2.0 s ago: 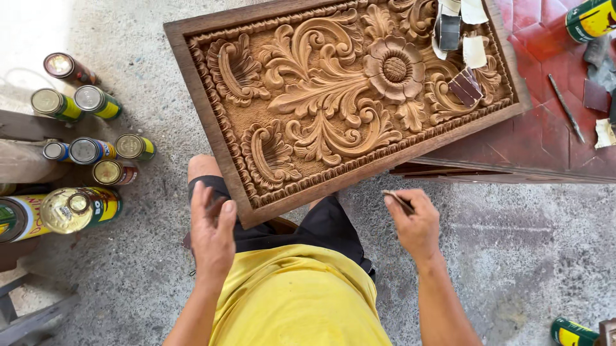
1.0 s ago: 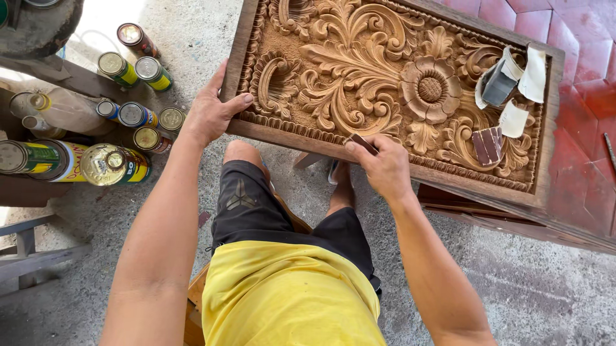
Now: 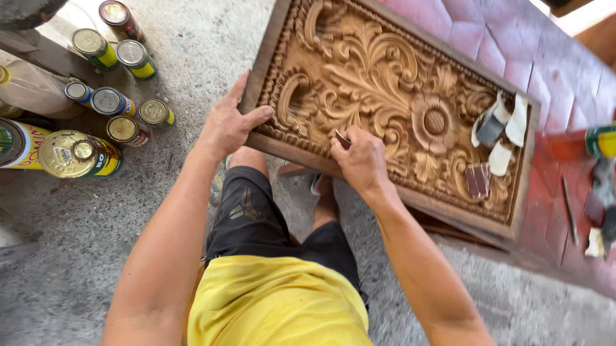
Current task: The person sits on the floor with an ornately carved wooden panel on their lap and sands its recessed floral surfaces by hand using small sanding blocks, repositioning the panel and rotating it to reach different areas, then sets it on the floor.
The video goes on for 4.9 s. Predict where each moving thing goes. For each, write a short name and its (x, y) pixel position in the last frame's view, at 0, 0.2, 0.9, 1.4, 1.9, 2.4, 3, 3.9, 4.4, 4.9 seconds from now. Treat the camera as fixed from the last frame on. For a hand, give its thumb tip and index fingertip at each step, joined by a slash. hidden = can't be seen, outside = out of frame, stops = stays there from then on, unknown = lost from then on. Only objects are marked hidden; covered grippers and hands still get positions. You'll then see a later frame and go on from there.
folded brown sandpaper piece: (343, 140) (342, 138) (344, 137) (351, 143) (349, 136) (339, 140) (341, 144) (353, 145) (359, 145) (355, 141)
right hand: (331, 138)/(343, 141) (337, 140)/(346, 145) (335, 138)/(345, 142) (338, 144)/(349, 145) (337, 140)/(345, 147) (334, 142)/(345, 142) (334, 147)/(342, 145) (345, 151)/(347, 148) (345, 146)/(353, 148) (339, 143)/(353, 148)

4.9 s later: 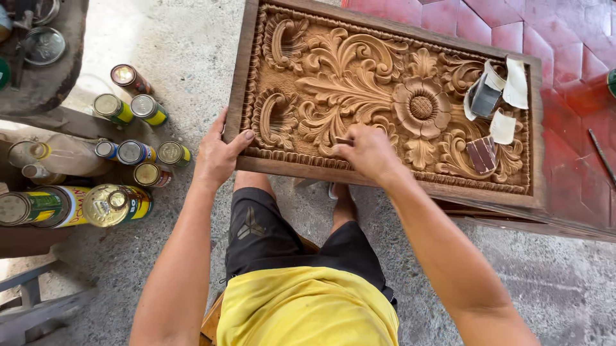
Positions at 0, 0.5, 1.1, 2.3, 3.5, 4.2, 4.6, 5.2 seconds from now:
carved wooden panel: (390, 104) (401, 117) (418, 127) (425, 130) (420, 129) (426, 126) (429, 120) (424, 124)
folded brown sandpaper piece: (344, 141) (387, 157) hidden hidden hidden hidden hidden hidden
folded brown sandpaper piece: hidden hidden (323, 172) (327, 169) (310, 166) (319, 168) (327, 164) (338, 158)
left hand: (252, 133)/(231, 106) (259, 171)/(235, 147) (332, 178)/(324, 169) (332, 174)/(322, 169) (331, 172)/(321, 167) (338, 177)/(331, 170) (339, 173)/(334, 171) (340, 165)/(334, 157)
right hand: (328, 146)/(344, 148) (375, 161)/(378, 151) (390, 175)/(417, 153) (384, 170)/(411, 149) (382, 171)/(405, 152) (387, 167)/(410, 147) (389, 165)/(413, 144) (386, 161)/(409, 138)

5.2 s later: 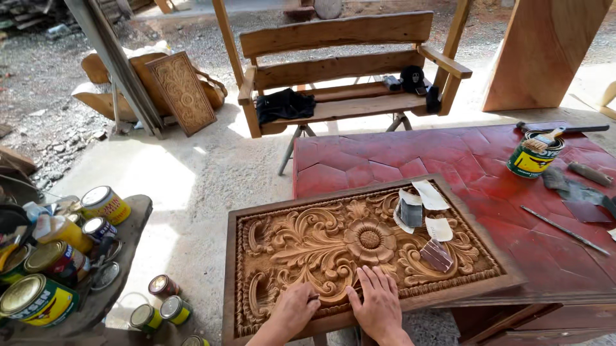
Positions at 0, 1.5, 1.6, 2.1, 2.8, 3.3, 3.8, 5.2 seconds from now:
folded brown sandpaper piece: (313, 297) (309, 295) (306, 298) (307, 293) (306, 307) (306, 308) (293, 310) (307, 305)
left hand: (316, 302)/(310, 297) (313, 300)/(306, 300) (312, 301)/(305, 300) (311, 297)/(303, 298) (315, 311)/(306, 310) (316, 310)/(306, 307) (309, 315)/(297, 318) (317, 305)/(305, 305)

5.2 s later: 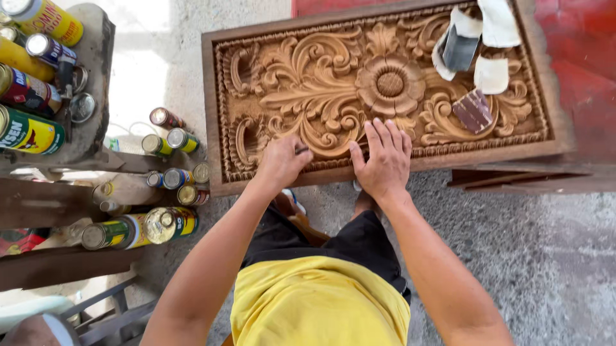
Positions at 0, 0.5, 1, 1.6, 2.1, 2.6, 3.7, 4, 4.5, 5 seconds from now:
carved wooden panel: (377, 90) (375, 89) (379, 90) (386, 95) (385, 95) (384, 92) (339, 89) stops
folded brown sandpaper piece: hidden hidden hidden hidden hidden hidden (331, 140) (328, 141) (307, 149) (312, 147)
folded brown sandpaper piece: (301, 150) (302, 149) (310, 153) (305, 152) (294, 158) hidden (215, 252) (215, 252) (213, 256) (216, 268)
left hand: (312, 151)/(300, 150) (315, 149)/(305, 148) (313, 152)/(305, 150) (312, 154)/(303, 153) (308, 155)/(297, 156) (315, 155)/(313, 147) (218, 267)/(210, 257) (217, 268)/(208, 259) (219, 269)/(211, 259) (219, 262)/(211, 253)
right hand: (349, 140)/(367, 115) (349, 139)/(365, 115) (350, 139)/(367, 116) (352, 144)/(370, 121) (352, 145)/(369, 122) (354, 142)/(370, 122) (319, 151)/(330, 145) (315, 150)/(326, 143) (312, 155)/(317, 147) (305, 150)/(318, 142)

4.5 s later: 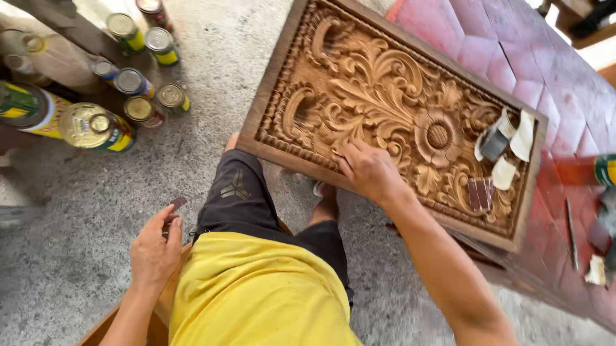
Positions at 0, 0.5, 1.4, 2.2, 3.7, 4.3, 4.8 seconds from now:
carved wooden panel: (404, 123) (404, 123) (404, 123) (404, 123) (424, 128) stops
folded brown sandpaper piece: (340, 155) (344, 155) (348, 150) (369, 147) (339, 163) (347, 176) (343, 170)
folded brown sandpaper piece: (176, 205) (175, 220) (170, 210) (177, 208) hidden hidden hidden
left hand: (177, 222)/(171, 207) (182, 215)/(175, 200) (192, 212)/(186, 198) (184, 220)/(178, 206) (282, 110)/(249, 65) stops
right hand: (342, 163)/(350, 158) (337, 154)/(351, 154) (339, 154)/(351, 153) (347, 156)/(359, 155) (353, 171)/(346, 162) (351, 177)/(346, 167) (347, 178)/(347, 166)

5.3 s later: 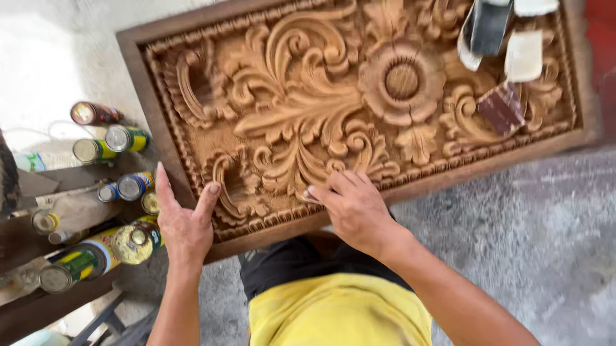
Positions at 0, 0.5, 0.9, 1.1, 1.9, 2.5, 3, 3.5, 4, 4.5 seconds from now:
carved wooden panel: (372, 94) (372, 93) (369, 87) (384, 62) (368, 68) stops
folded brown sandpaper piece: (311, 196) (314, 200) (438, 136) hidden hidden hidden hidden hidden hidden hidden
folded brown sandpaper piece: hidden hidden hidden hidden (364, 187) (362, 183) (362, 184) (363, 184) (374, 183) (377, 183)
left hand: (217, 184)/(159, 165) (216, 183)/(164, 165) (241, 222)/(214, 216) (281, 264)/(274, 241) (344, 190)/(371, 179) (352, 190)/(371, 180) (352, 189)/(369, 183) (356, 182)/(378, 181) (358, 192)/(381, 174) (357, 193)/(370, 180)
right hand: (329, 198)/(313, 191) (339, 205)/(325, 196) (434, 134)/(440, 124) (403, 176)/(409, 156) (429, 102)/(464, 77) (433, 99)/(464, 75) (435, 99)/(464, 74) (438, 98)/(468, 73) (436, 95)/(465, 71) (434, 93)/(462, 69)

